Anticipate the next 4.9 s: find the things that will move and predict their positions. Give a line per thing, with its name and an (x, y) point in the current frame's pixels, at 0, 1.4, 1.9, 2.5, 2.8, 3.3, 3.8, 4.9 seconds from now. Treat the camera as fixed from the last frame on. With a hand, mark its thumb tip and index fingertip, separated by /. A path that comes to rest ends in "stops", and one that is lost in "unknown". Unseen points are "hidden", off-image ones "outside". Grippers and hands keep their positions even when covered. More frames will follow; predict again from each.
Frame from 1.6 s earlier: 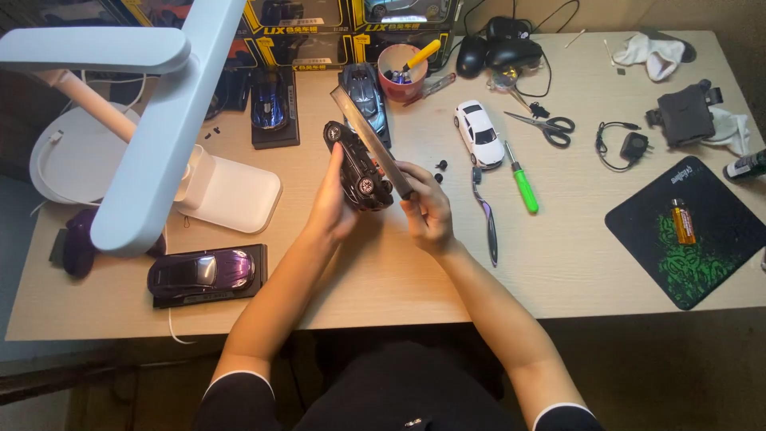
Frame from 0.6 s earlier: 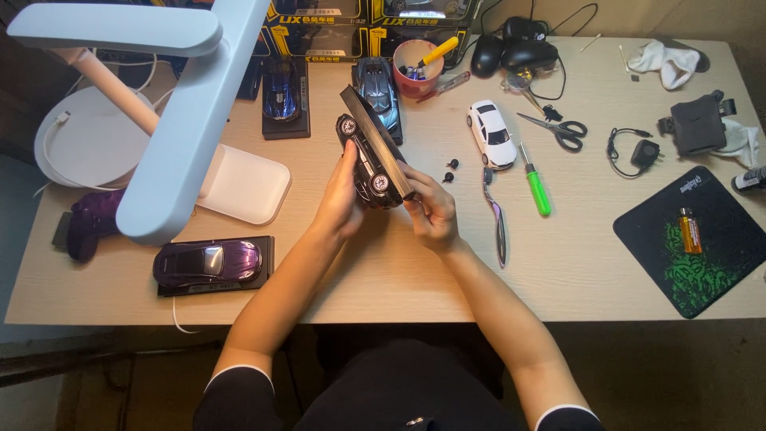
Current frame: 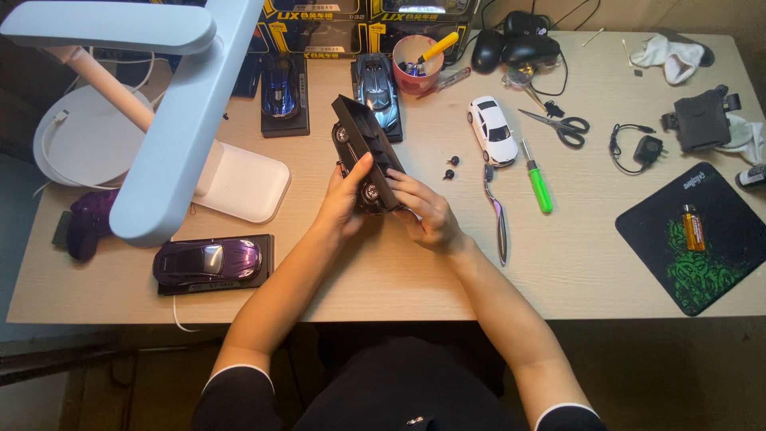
black model car: (356, 168) hidden hidden hidden (369, 173) stops
black plastic display base: (372, 152) (383, 166) (383, 166) (391, 169) (394, 172) stops
small black thumbscrew: (449, 174) (450, 171) (431, 173) (404, 175) (396, 184) (395, 185) (395, 183) hidden
left hand: (372, 154)/(368, 156) (366, 163)/(384, 158) (365, 162)/(383, 158) (380, 173)/(395, 166) (385, 178)/(393, 172) (392, 178)/(388, 162) (394, 180)/(385, 161) (399, 185)/(391, 161)
right hand: (390, 210)/(387, 194) (448, 180)/(451, 162) (451, 159)/(449, 157) (410, 177)/(405, 169) (403, 182)/(394, 177) (406, 183)/(399, 181) (406, 181)/(401, 179) (402, 187)/(400, 182)

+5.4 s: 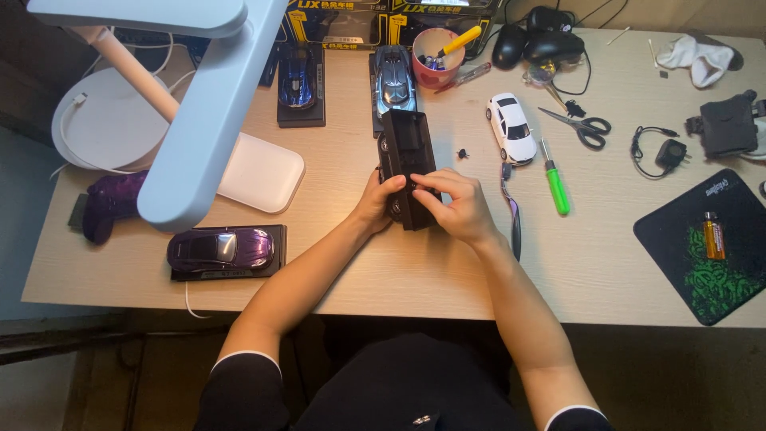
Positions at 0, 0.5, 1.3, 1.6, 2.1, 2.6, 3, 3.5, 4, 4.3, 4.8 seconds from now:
black plastic display base: (412, 169) (419, 175) (416, 172) (419, 175) (417, 170) (417, 171) (421, 175) (426, 179) (425, 178) stops
left hand: (411, 178)/(413, 165) (419, 184)/(419, 167) (412, 179)/(420, 170) (415, 183)/(421, 172) (411, 176)/(419, 168) (411, 177)/(421, 171) (414, 184)/(419, 173) (416, 189)/(420, 176) (416, 188)/(420, 180) (414, 181)/(422, 172) (408, 178)/(421, 171)
right hand: (417, 189)/(412, 179) (417, 183)/(418, 184) (411, 190)/(416, 187) (417, 186)/(418, 187) (416, 188)/(416, 181) (417, 190)/(414, 187) (417, 191)/(415, 187) (419, 186)/(425, 184) (419, 185)/(426, 200) (417, 192)/(418, 191) (417, 196)/(414, 194)

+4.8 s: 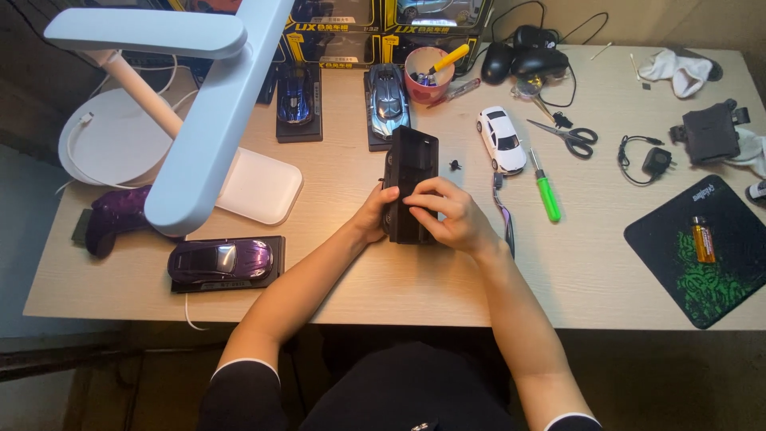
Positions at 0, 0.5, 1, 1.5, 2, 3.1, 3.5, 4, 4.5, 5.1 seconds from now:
small black thumbscrew: (455, 165) (455, 165) (455, 165) (455, 165) (455, 165) (452, 167) (457, 159) (440, 169) (427, 179) (425, 179)
left hand: (402, 188)/(415, 182) (407, 195)/(414, 187) (409, 201)/(417, 192) (408, 198)/(419, 191) (404, 193)/(420, 187) (394, 172)/(411, 173) (397, 177)/(412, 173) (399, 181)/(413, 174) (408, 191)/(419, 183) (411, 189)/(420, 182)
right hand: (410, 204)/(408, 202) (411, 200)/(413, 196) (410, 197)/(432, 218) (410, 204)/(420, 209) (411, 208)/(410, 203) (453, 174)/(451, 161) (451, 163)/(457, 155) (444, 175)/(447, 159) (433, 178)/(427, 171) (425, 184)/(429, 174)

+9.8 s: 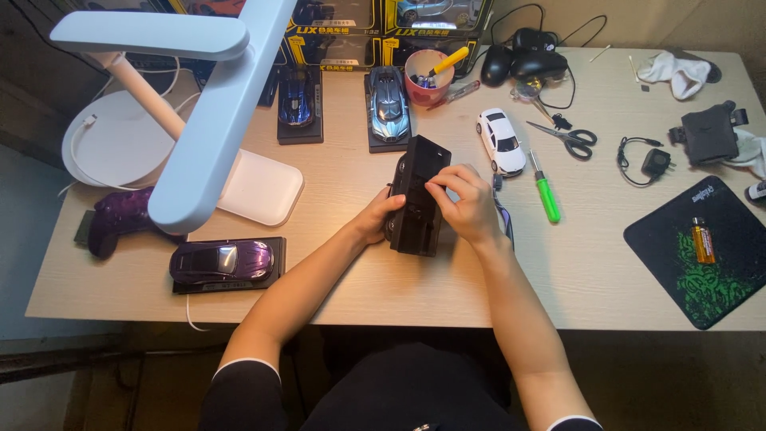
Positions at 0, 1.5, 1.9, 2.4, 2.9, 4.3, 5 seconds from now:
right hand: (430, 179)/(431, 181) (425, 184)/(434, 184) (423, 187)/(424, 178) (428, 182)/(437, 194) (427, 180)/(428, 175) (426, 188)/(423, 182) (428, 180)/(438, 197)

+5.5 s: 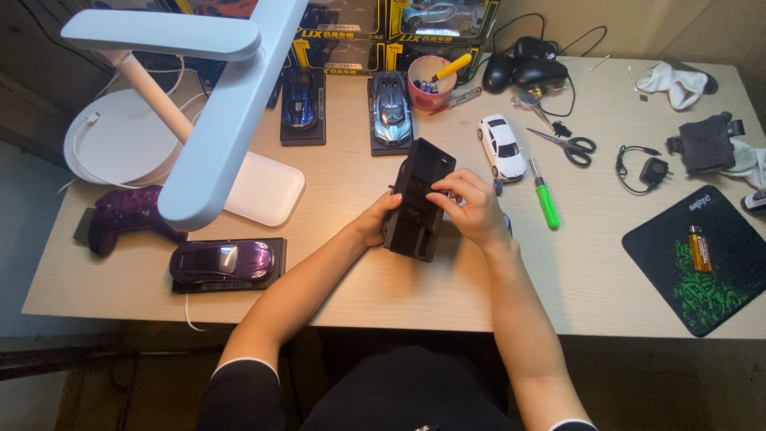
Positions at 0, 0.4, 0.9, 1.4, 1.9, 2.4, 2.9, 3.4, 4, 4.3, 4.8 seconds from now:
black model car: (396, 189) (397, 191) (397, 190) (397, 189) (397, 187) (398, 191) (394, 188) (396, 195) (398, 195) (402, 199) (379, 186)
black plastic display base: (419, 200) (420, 203) (420, 201) (419, 202) (419, 200) (421, 200) (417, 197) (421, 200) (423, 200) (426, 201) (407, 179)
left hand: (404, 194)/(428, 191) (406, 199)/(427, 195) (406, 196)/(428, 193) (405, 195)/(428, 191) (404, 195)/(427, 192) (408, 201)/(428, 195) (403, 190)/(427, 189) (412, 206)/(427, 195) (413, 204)/(424, 197) (424, 216)/(423, 186) (377, 158)/(406, 166)
right hand: (430, 191)/(433, 186) (430, 190)/(435, 185) (432, 192)/(435, 189) (433, 192)/(432, 186) (427, 191)/(436, 189) (428, 190)/(442, 194) (432, 183)/(435, 187) (435, 189)/(438, 191) (430, 187)/(436, 187) (432, 185)/(435, 186) (451, 170)/(453, 171)

